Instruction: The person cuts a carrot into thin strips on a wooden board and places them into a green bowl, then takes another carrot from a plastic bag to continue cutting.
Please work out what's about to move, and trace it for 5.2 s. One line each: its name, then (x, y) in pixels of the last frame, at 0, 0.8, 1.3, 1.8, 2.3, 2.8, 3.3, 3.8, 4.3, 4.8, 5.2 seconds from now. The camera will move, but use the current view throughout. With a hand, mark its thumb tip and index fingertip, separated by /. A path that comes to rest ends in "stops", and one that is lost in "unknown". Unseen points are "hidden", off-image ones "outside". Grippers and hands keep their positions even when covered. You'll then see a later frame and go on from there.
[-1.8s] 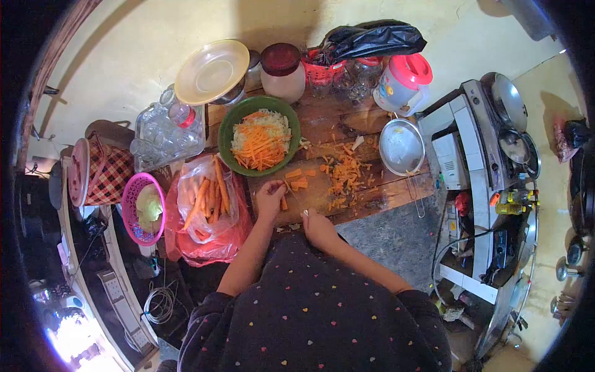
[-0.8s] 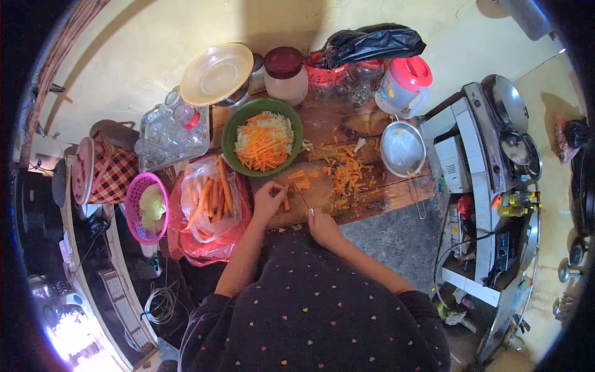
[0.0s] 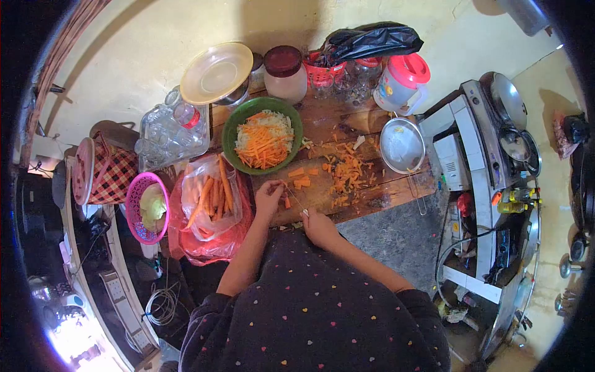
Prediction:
left hand: (281, 186)/(281, 184) (281, 184)/(282, 182) (280, 184)/(281, 182) (280, 184)/(281, 185) (281, 185)/(281, 184) (281, 183)/(282, 182) (280, 183)/(281, 182) (280, 185)/(281, 183) (287, 196)/(287, 191) (274, 203)/(268, 194) (274, 197)/(268, 190)
right hand: (303, 215)/(311, 215) (304, 209)/(310, 214) (305, 208)/(312, 210) (302, 209)/(309, 210) (300, 203)/(306, 206) (299, 202)/(304, 204) (297, 203)/(303, 206) (307, 212)/(313, 215) (316, 212)/(321, 215) (312, 217)/(320, 218) (310, 219)/(318, 220)

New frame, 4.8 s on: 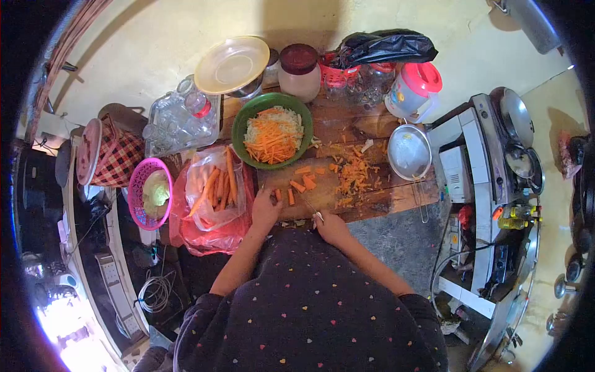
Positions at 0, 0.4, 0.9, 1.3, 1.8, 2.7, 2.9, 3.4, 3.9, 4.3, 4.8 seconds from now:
left hand: (279, 199)/(274, 189) (280, 192)/(274, 185) (300, 195)/(294, 180) (298, 196)/(294, 187) stops

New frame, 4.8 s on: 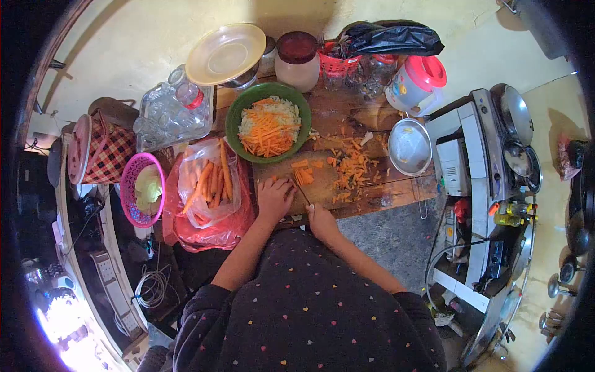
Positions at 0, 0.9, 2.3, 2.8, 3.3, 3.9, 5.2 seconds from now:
kitchen knife: (304, 196) (303, 198) (326, 192) (313, 197) stops
stacked carrot slices: (307, 176) (307, 176) (306, 176) (294, 181) (291, 184) stops
left hand: (293, 190)/(290, 184) (293, 191)/(290, 184) (301, 184)/(309, 172) (283, 177)/(281, 170) (287, 192)/(288, 184) (283, 192)/(280, 182) (292, 191)/(283, 175)
right hand: (309, 207)/(315, 211) (306, 208)/(312, 212) (330, 206)/(333, 211) (320, 211)/(324, 213) stops

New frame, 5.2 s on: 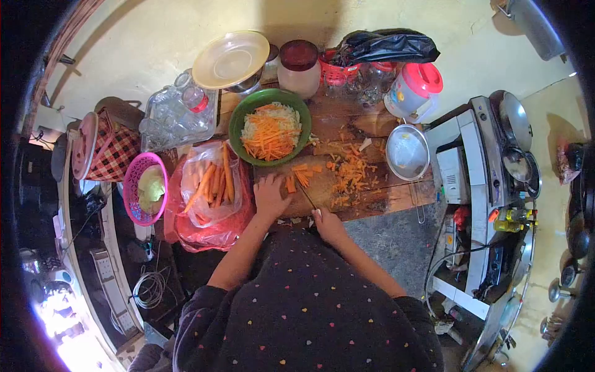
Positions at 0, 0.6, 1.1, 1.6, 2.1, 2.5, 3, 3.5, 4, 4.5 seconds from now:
left hand: (291, 193)/(283, 177) (290, 195)/(281, 175) (293, 194)/(289, 177) (291, 195)/(291, 186) stops
right hand: (315, 212)/(321, 216) (314, 211)/(320, 215) (314, 210)/(319, 215) (308, 211)/(314, 215) (302, 213)/(309, 216) (301, 212)/(308, 215) (304, 213)/(311, 215) (302, 214)/(309, 216) (300, 211)/(307, 215) (303, 215)/(310, 217)

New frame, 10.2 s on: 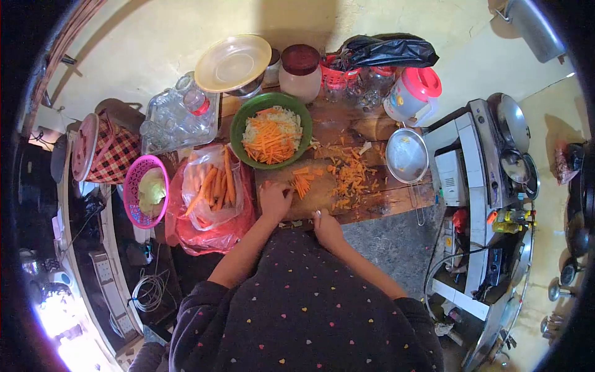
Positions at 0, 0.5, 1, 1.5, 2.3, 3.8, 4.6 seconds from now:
kitchen knife: (312, 203) (336, 200) (337, 200) (322, 204) (309, 202) (298, 205) (300, 207)
flat carrot slice: (301, 171) (310, 170) (319, 170) (301, 175) (289, 193) stops
left hand: (290, 192)/(288, 188) (309, 178)/(307, 174) (317, 178)/(317, 170) (305, 176)/(303, 171) (291, 197)/(290, 190) (288, 200)/(287, 195) (288, 199)/(286, 195)
right hand: (315, 214)/(322, 217) (336, 218)/(341, 221) (338, 217)/(343, 222) (328, 219)/(332, 222) (315, 213)/(321, 216) (301, 216)/(309, 219) (303, 218)/(310, 222)

